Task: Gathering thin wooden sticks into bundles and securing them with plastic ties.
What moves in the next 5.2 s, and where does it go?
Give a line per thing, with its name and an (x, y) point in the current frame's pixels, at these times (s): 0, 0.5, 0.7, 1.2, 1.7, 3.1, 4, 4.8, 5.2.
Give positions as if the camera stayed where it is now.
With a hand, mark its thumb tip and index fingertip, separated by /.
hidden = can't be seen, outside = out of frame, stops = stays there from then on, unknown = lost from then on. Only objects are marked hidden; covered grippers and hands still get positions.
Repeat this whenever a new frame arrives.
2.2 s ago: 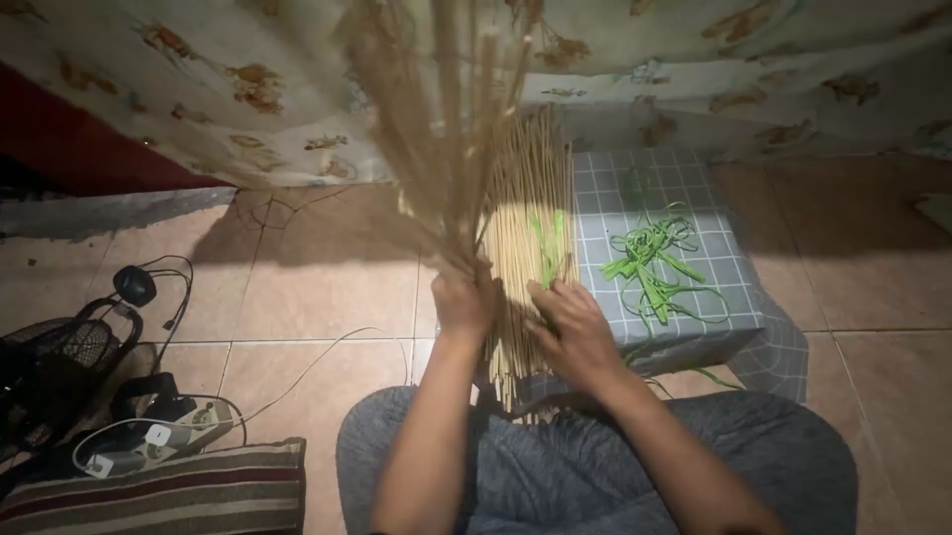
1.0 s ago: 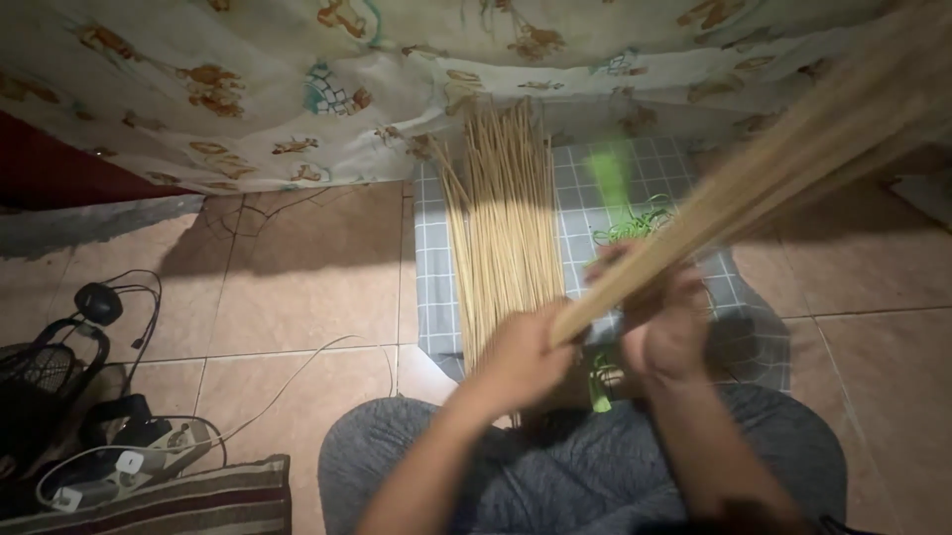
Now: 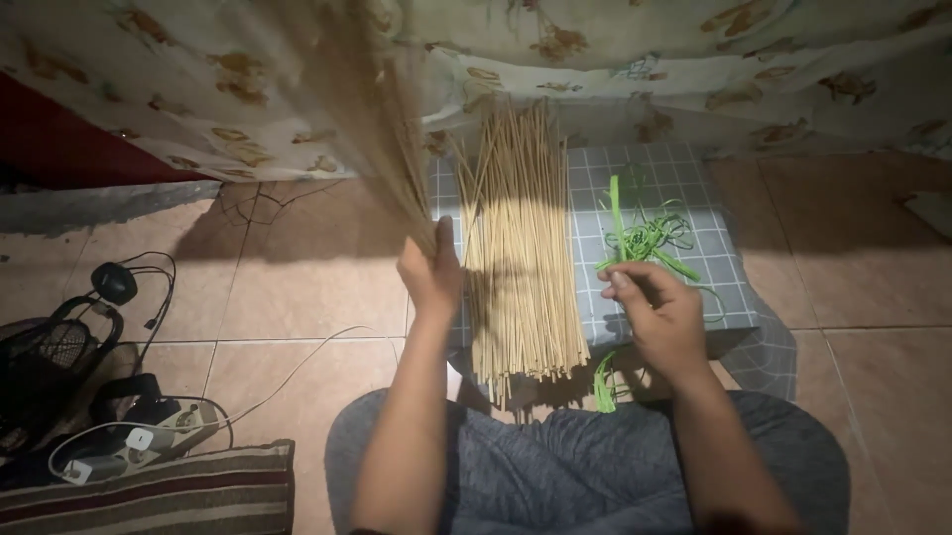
bundle of thin wooden sticks: (387, 171) (460, 183) (477, 190) (465, 175) (379, 177) (428, 181) (456, 192) (490, 199) (473, 199)
green plastic tie: (619, 253) (616, 247) (613, 250) (610, 251) (606, 252) (660, 255) (580, 289) (558, 302) (556, 303)
left hand: (442, 220)/(447, 237) (464, 273)/(446, 272) (457, 276)/(443, 270) (464, 276)/(451, 264) (454, 228)/(466, 233) (465, 228)/(472, 248) (512, 259)/(513, 263) (561, 291)/(550, 283) (554, 285)/(535, 261)
right hand: (612, 276)/(607, 270) (608, 276)/(600, 268) (601, 280)/(595, 273) (601, 282)/(594, 277) (596, 285)/(589, 278) (653, 281)/(645, 269) (576, 314)/(574, 308) (548, 328)/(543, 330) (544, 330)/(540, 327)

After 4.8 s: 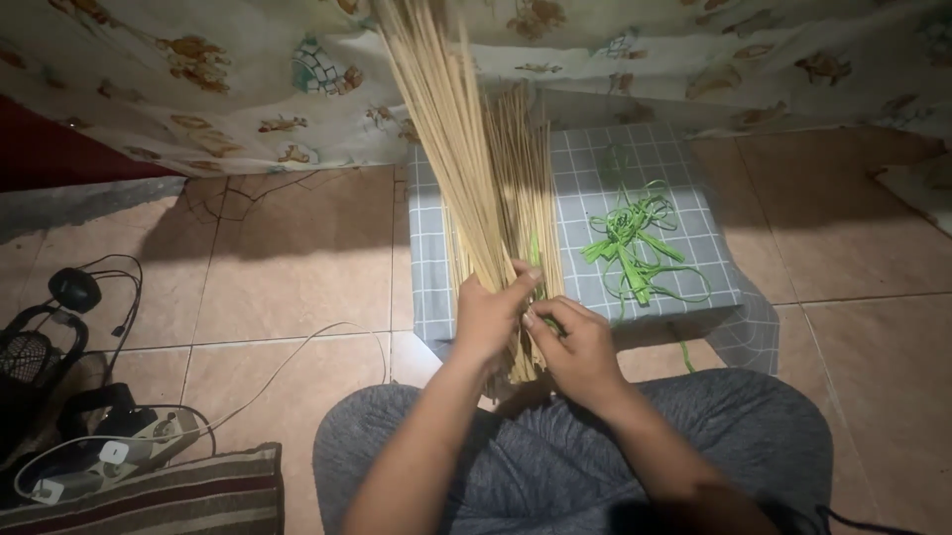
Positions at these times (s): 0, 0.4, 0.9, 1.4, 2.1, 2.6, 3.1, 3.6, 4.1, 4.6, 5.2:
bundle of thin wooden sticks: (464, 186) (446, 187) (419, 187) (428, 171) (420, 163) (610, 231) (666, 223) (374, 165) (427, 168) (446, 181) (399, 189)
green plastic tie: (538, 290) (536, 290) (527, 290) (560, 273) (567, 267) (556, 230) (559, 257) (600, 272) (562, 273) (545, 291) (552, 280)
left hand: (542, 278)/(530, 270) (534, 273)/(513, 248) (502, 252)/(512, 245) (446, 243)/(438, 247) (451, 225)/(459, 236) (586, 383)/(592, 380) (626, 376)/(579, 352) (441, 222)/(441, 232) (470, 239)/(463, 223) (509, 254)/(513, 259) (468, 237)/(474, 238)
right hand: (530, 317)/(525, 318) (526, 318)/(521, 315) (521, 333)/(522, 319) (550, 297)/(547, 294) (557, 296)/(555, 288) (569, 302)/(543, 240) (579, 262)/(583, 291) (586, 288)/(589, 289) (538, 306)/(539, 305) (540, 323)/(534, 322) (533, 315)/(539, 322)

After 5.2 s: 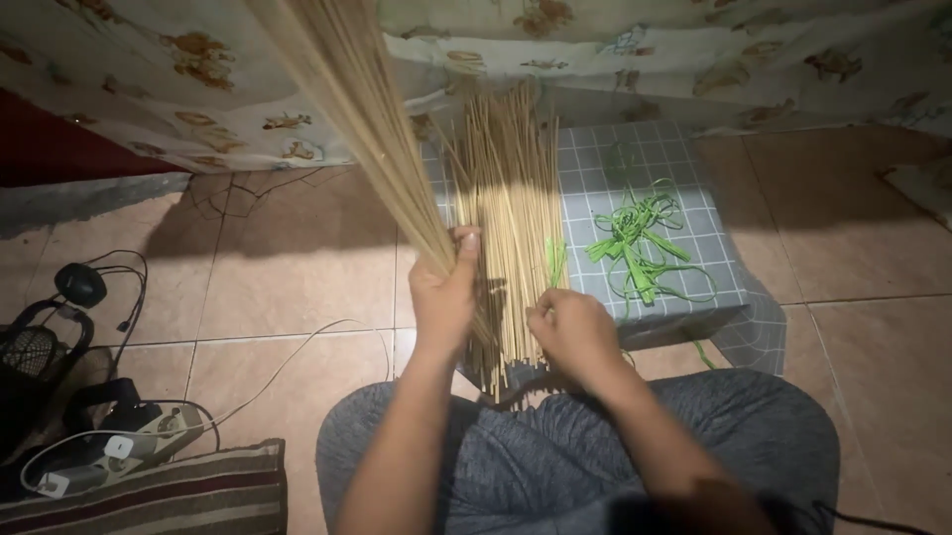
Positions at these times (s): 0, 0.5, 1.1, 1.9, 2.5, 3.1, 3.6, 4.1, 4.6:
bundle of thin wooden sticks: (402, 186) (440, 184) (365, 187) (380, 181) (398, 195) (461, 190) (418, 182) (416, 184) (405, 219)
green plastic tie: (555, 278) (561, 288) (588, 265) (622, 239) (532, 287) (599, 328) (600, 327) (601, 330) (585, 363)
left hand: (471, 234)/(476, 235) (502, 254)/(509, 256) (447, 223)/(448, 202) (472, 226)/(476, 209) (499, 248)/(518, 240) (564, 272)/(585, 277) (519, 249)/(526, 298) (521, 255)/(528, 287) (583, 344)/(569, 252)
right hand: (536, 313)/(542, 320) (563, 331)/(553, 324) (582, 291)/(577, 295) (626, 280)/(603, 261) (533, 345)/(520, 327) (520, 361)/(519, 348) (524, 358)/(528, 349) (513, 356)/(525, 347) (593, 330)/(589, 315)

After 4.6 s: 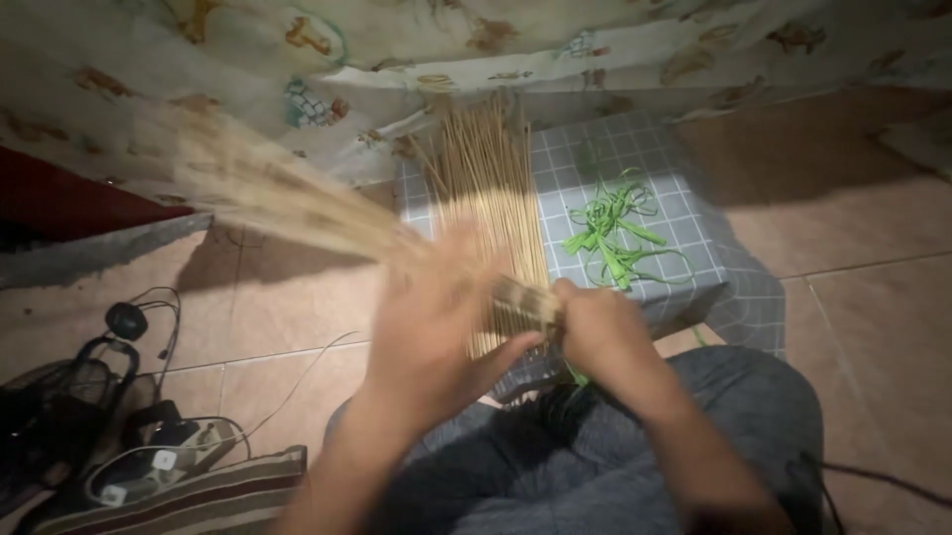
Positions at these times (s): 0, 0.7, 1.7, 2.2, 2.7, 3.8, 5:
bundle of thin wooden sticks: (379, 235) (358, 369) (279, 381) (293, 406) (358, 417) (321, 413) (331, 455)
green plastic tie: (565, 357) (621, 296) (499, 304) (580, 399) (496, 329) (505, 310) (563, 386)
left hand: (536, 333)/(508, 250) (504, 375)/(507, 343) (487, 331)/(473, 310) (521, 390)/(528, 393) (489, 376)/(474, 376) (468, 327)/(456, 333) (512, 391)/(502, 389)
right hand: (571, 325)/(566, 311) (666, 352)/(595, 294) (586, 418)/(579, 403) (559, 268)/(554, 276) (562, 382)/(559, 384) (577, 437)/(566, 416) (552, 325)/(541, 327)

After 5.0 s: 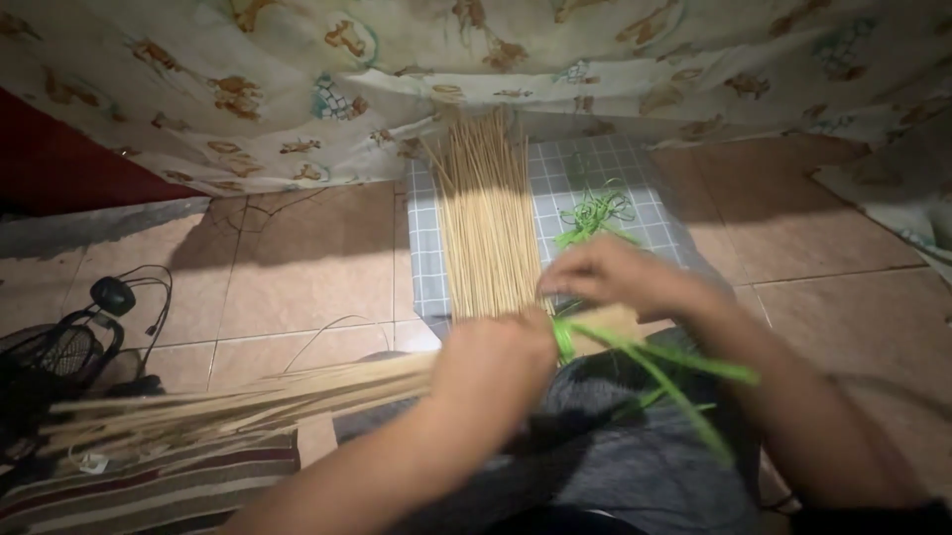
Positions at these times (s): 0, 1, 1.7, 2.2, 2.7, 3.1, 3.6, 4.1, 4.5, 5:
bundle of thin wooden sticks: (364, 382) (326, 357) (335, 351) (445, 384) (484, 417) (424, 417) (496, 425) (535, 390) (544, 385) (523, 401)
green plastic tie: (565, 339) (531, 314) (553, 331) (534, 283) (566, 319) (585, 375) (526, 357) (565, 320) (574, 307) (544, 297)
left hand: (525, 335)/(517, 333) (487, 307)/(477, 319) (514, 329)/(503, 327) (542, 276)/(537, 277) (579, 325)/(574, 286) (587, 397)/(565, 390) (512, 309)/(556, 373) (557, 292)/(570, 301) (541, 275)/(557, 280) (549, 279)/(558, 284)
right hand: (555, 292)/(544, 295) (640, 423)/(610, 390) (659, 425)/(631, 392) (562, 349)/(560, 366) (601, 358)/(603, 347) (613, 354)/(602, 347) (557, 351)/(555, 366) (590, 334)/(590, 344) (601, 312)/(592, 333) (566, 300)/(557, 281)

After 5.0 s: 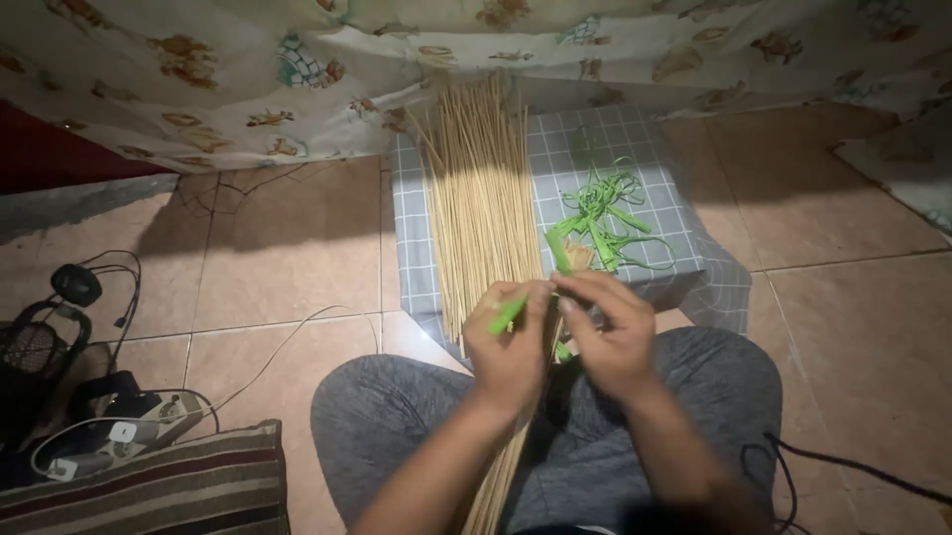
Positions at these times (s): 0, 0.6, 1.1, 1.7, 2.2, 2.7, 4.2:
bundle of thin wooden sticks: (518, 424) (515, 398) (518, 392) (500, 394) (498, 397) (505, 390) (488, 385)
green plastic tie: (540, 302) (546, 296) (553, 304) (528, 301) (525, 301) (542, 298) (527, 270)
left hand: (547, 283)/(556, 288) (480, 260)/(534, 219) (503, 285)/(534, 273) (518, 262)/(531, 289) (495, 294)/(499, 297) (529, 281)/(547, 294) (518, 271)/(522, 261)
right hand: (566, 303)/(555, 281) (549, 285)/(537, 275) (548, 291)/(537, 282) (527, 304)/(518, 302) (524, 307)/(515, 300) (541, 316)/(522, 308) (527, 285)/(532, 278)

